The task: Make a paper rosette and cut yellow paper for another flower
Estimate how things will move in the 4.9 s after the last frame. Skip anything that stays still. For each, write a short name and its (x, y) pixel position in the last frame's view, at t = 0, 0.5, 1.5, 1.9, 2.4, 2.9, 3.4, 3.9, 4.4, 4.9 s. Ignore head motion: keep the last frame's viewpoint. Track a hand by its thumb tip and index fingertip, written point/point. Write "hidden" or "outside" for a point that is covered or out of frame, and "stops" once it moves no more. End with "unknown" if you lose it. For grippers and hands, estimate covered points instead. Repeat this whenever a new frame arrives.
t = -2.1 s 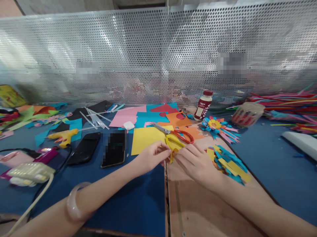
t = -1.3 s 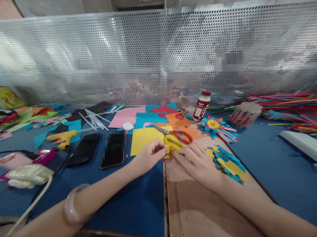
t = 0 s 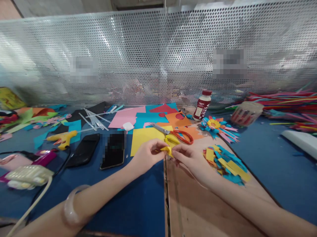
small folded yellow paper: (168, 150) (168, 152) (168, 150) (168, 151) (168, 152) (168, 153) (170, 159) (169, 158) (169, 151) (170, 150)
left hand: (169, 152)/(168, 148) (169, 154)/(168, 148) (168, 151)/(171, 148) (168, 152)/(169, 144) (169, 154)/(164, 150) (168, 156)/(166, 148) (170, 161)/(169, 157) (170, 153)/(169, 157) (169, 151)/(167, 150) (168, 150)/(168, 150)
right hand: (172, 151)/(172, 154) (170, 151)/(172, 154) (172, 154)/(169, 150) (172, 155)/(169, 152) (171, 155)/(170, 154) (171, 157)/(171, 157) (172, 159)/(171, 161) (171, 154)/(173, 161) (174, 149)/(173, 152) (175, 151)/(173, 149)

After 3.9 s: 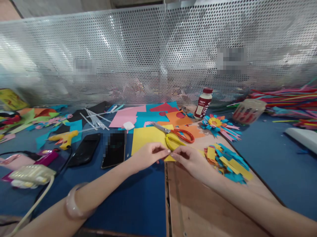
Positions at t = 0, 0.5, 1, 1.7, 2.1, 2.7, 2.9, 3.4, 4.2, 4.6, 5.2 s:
small folded yellow paper: (170, 157) (170, 150) (171, 149) (171, 152) (169, 152) (170, 152) (170, 150) (172, 148) (172, 149) (172, 151) (172, 153)
left hand: (171, 152)/(169, 156) (169, 150)/(168, 149) (169, 149)/(168, 149) (168, 151)/(167, 151) (168, 153)/(168, 148) (171, 154)/(170, 150) (169, 150)/(169, 149) (167, 147)/(166, 148) (167, 150)/(168, 148) (168, 151)/(167, 150) (169, 153)/(167, 151)
right hand: (172, 153)/(174, 160) (175, 148)/(174, 151) (176, 150)/(174, 147) (174, 150)/(172, 150) (173, 150)/(172, 152) (173, 150)/(172, 151) (174, 149)/(172, 147) (173, 153)/(170, 145) (175, 151)/(170, 151) stops

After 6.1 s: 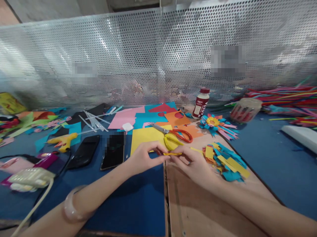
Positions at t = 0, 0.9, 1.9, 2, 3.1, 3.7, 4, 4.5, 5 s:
small folded yellow paper: (171, 154) (172, 155) (166, 152) (166, 152) (165, 153) (164, 154) (164, 154) (165, 153) (167, 152)
left hand: (168, 158)/(167, 155) (170, 152)/(167, 160) (167, 149)/(167, 153) stops
right hand: (173, 156)/(171, 157) (177, 160)/(169, 153) (173, 155)/(167, 150) (173, 155)/(168, 149) (173, 158)/(167, 154) (174, 159)/(167, 155) (174, 160)/(167, 155) (174, 156)/(168, 151) (168, 152)/(170, 157)

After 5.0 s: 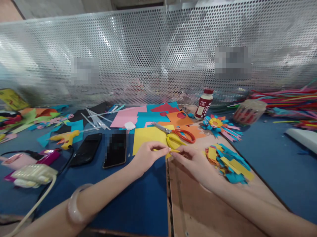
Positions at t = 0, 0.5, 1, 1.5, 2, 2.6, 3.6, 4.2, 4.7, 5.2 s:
right hand: (172, 152)/(173, 157) (173, 151)/(175, 158) (173, 161)/(173, 152) (178, 155)/(174, 147) (179, 154)/(173, 152) (178, 157)/(173, 154) (178, 160)/(171, 157) (179, 161)/(174, 158) (179, 162)/(174, 159) (177, 156)/(175, 153)

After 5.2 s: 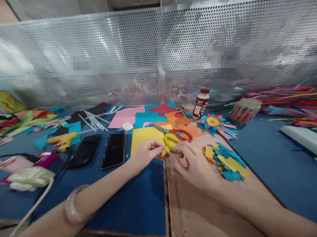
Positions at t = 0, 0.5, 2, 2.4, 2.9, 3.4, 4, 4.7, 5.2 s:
left hand: (168, 148)/(166, 151) (167, 150)/(167, 153) (167, 153)/(166, 157) (169, 156)/(169, 159) (169, 156)/(168, 160) (170, 157)/(169, 160) (168, 154)/(166, 159) (169, 157)/(169, 161) (172, 161)/(170, 149)
right hand: (173, 155)/(172, 153) (169, 151)/(173, 157) (173, 151)/(171, 153) (173, 150)/(171, 150) (172, 150)/(171, 150) (172, 150)/(171, 151) (170, 152)/(169, 151) (170, 152)/(171, 156) (169, 156)/(171, 161)

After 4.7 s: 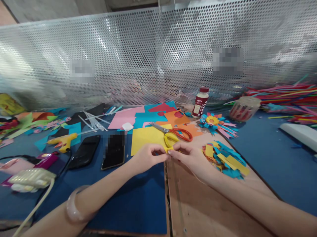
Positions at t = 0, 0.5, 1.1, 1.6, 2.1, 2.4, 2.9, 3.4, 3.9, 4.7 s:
left hand: (169, 156)/(169, 160) (172, 160)/(170, 148) (169, 159)/(168, 155) (169, 153)/(169, 152) (169, 151)/(168, 149) (170, 153)/(165, 146) (170, 154)/(168, 157) (168, 153)/(167, 156) (168, 155)/(166, 158) (170, 156)/(170, 157)
right hand: (170, 151)/(171, 156) (170, 156)/(172, 160) (172, 153)/(170, 154) (174, 156)/(168, 152) (176, 152)/(170, 148) (171, 151)/(171, 154) (172, 149)/(171, 151) (173, 153)/(169, 154) (170, 152)/(169, 152) (171, 149)/(171, 154)

